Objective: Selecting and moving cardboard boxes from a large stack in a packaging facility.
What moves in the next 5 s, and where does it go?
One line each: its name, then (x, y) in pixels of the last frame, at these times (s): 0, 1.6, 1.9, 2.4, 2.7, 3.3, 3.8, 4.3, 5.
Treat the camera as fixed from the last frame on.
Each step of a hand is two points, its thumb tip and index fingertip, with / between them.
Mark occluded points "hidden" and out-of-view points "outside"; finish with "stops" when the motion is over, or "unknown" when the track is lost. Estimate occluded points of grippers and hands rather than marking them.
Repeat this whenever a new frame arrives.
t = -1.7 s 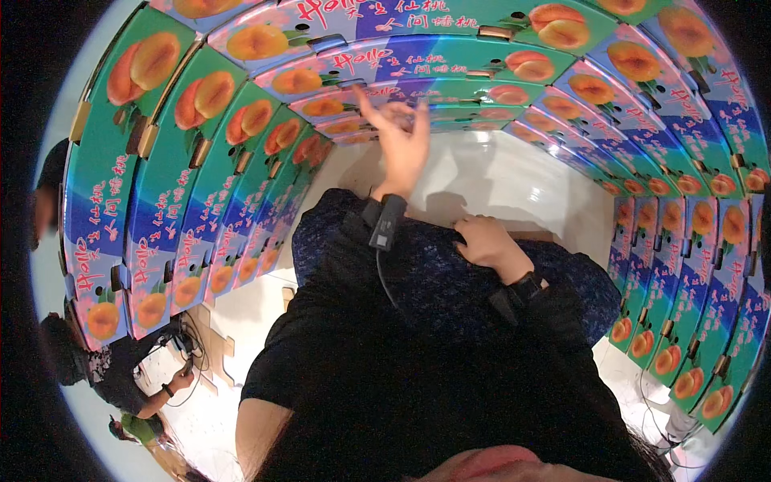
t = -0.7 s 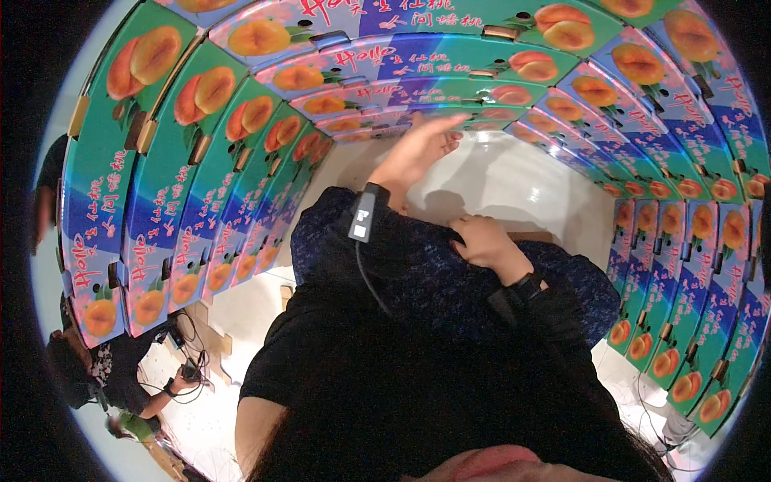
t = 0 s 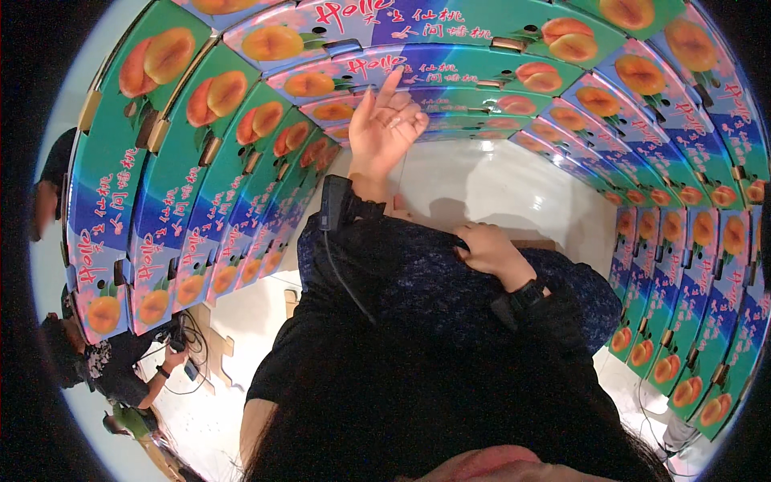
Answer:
left hand: (362, 91)/(396, 68) (410, 123)/(463, 103) (377, 110)/(383, 85) (407, 126)/(413, 120) (411, 110)/(447, 97) (417, 128)/(428, 127) (397, 99)/(441, 92) (386, 105)/(467, 109) (374, 96)/(468, 98)

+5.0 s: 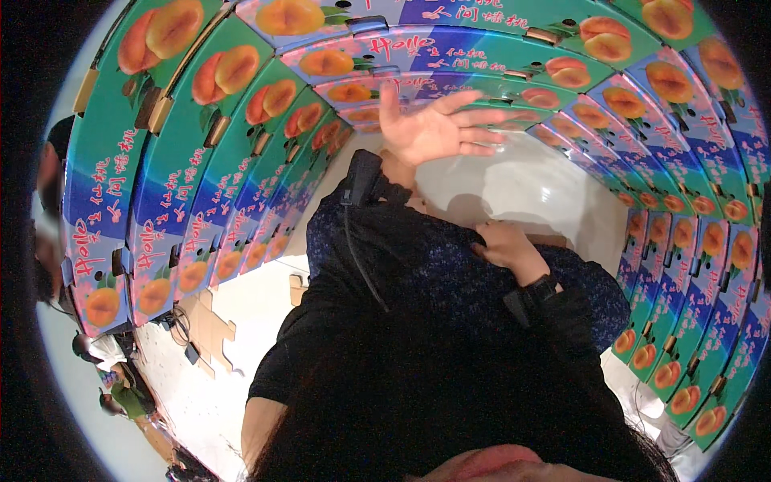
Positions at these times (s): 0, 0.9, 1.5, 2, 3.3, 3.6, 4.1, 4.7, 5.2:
left hand: (395, 79)/(493, 88) (438, 87)/(470, 97) (403, 72)/(435, 70) (411, 116)/(420, 116) (460, 210)/(457, 199) (460, 192)/(462, 191) (407, 189)/(414, 191) (463, 212)/(454, 200) (478, 234)/(472, 218)
right hand: (475, 246)/(483, 237) (475, 245)/(479, 233) (474, 243)/(478, 231) (496, 224)/(494, 207) (518, 228)/(522, 223) (524, 237)/(528, 231) (484, 226)/(492, 216) (497, 240)/(510, 235) (493, 235)/(502, 232)

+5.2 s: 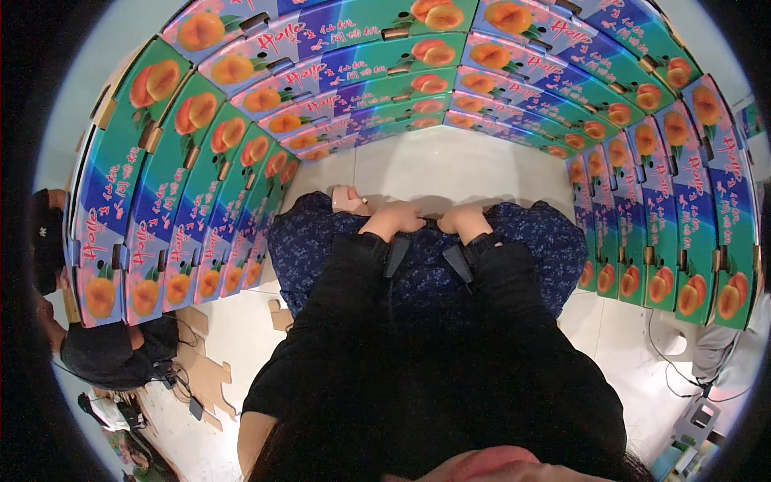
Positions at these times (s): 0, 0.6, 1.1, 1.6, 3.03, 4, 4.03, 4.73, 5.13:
left hand: (424, 224)/(417, 214) (422, 225)/(417, 212) (425, 226)/(421, 212) (425, 226)/(419, 213) (426, 225)/(421, 212) (437, 224)/(430, 212) (436, 225)/(429, 213) (430, 203)/(429, 172) (194, 226)/(186, 223)

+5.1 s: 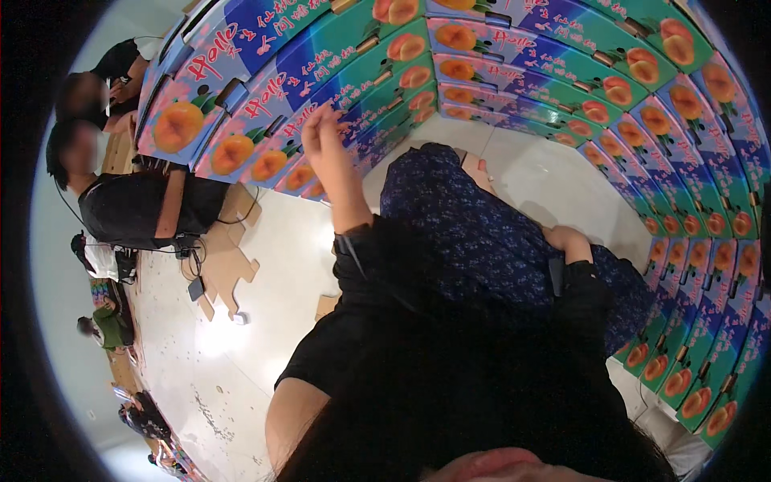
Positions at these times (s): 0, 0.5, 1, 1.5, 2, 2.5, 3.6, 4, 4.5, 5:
peach-print cardboard box: (247, 36) (247, 36) (247, 36) (260, 23) (244, 21) outside outside outside stops
left hand: (328, 111)/(316, 104) (295, 118)/(306, 117) (220, 42)/(172, 39) (313, 18)/outside (268, 30)/outside unknown

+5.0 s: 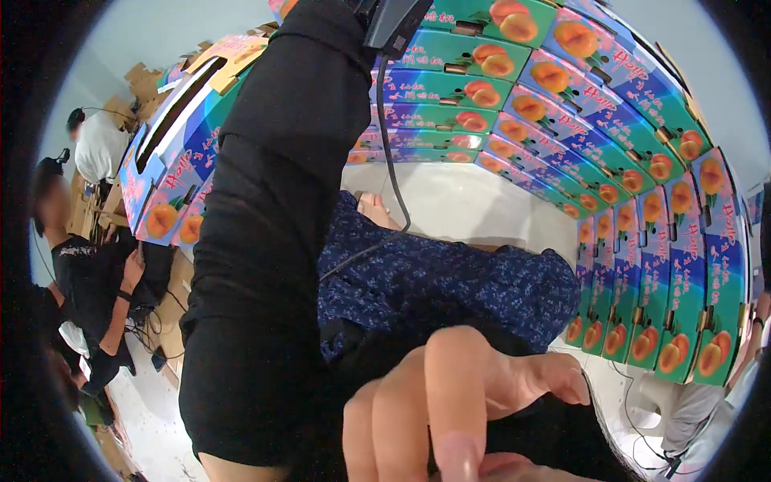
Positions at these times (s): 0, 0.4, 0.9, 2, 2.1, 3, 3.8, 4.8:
peach-print cardboard box: (443, 10) (443, 14) (441, 18) outside stops
left hand: outside outside outside (186, 134)/(180, 112) (182, 127)/(182, 109) (135, 114)/(173, 106) (170, 119)/(174, 115) (209, 147)/(180, 119)
right hand: (547, 385)/(465, 448) (565, 369)/(467, 425) (525, 329)/(415, 382) (449, 229)/(445, 236) (451, 231)/(446, 237) (434, 237)/(433, 243) (417, 243)/(428, 256) (414, 254)/(422, 259)

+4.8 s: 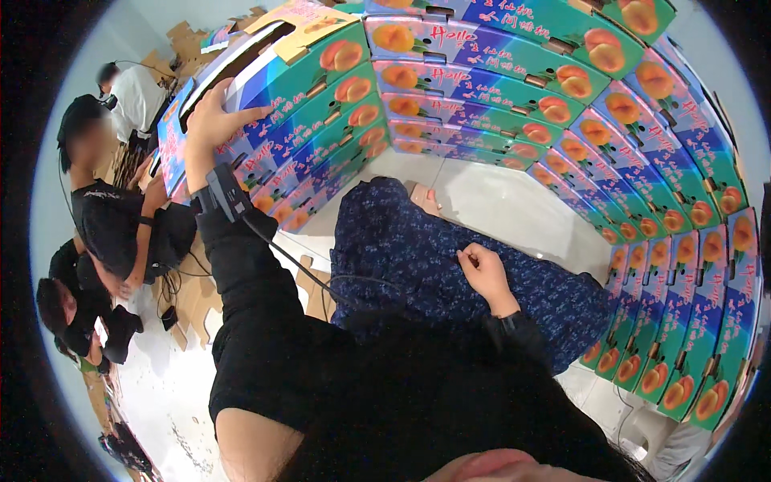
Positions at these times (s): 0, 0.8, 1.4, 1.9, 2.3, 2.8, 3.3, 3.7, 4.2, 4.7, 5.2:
peach-print cardboard box: (267, 96) (225, 96) (249, 157) (437, 116) (699, 145) (742, 149) (732, 135) (730, 133) (733, 113) (736, 106) (721, 105)
left hand: (263, 114)/(231, 80) (254, 109)/(205, 82) (242, 227)/(233, 214) (368, 219)/(387, 205) (515, 264)/(538, 259) (279, 142)/(270, 124) (281, 152)/(278, 138) (285, 156)/(280, 138) (278, 174)/(274, 156) (279, 175)/(275, 159) (269, 158)/(259, 136)
right hand: (460, 253)/(467, 259) (459, 253)/(465, 257) (418, 282)/(451, 178) (491, 279)/(524, 226) (699, 341)/(701, 314) unknown

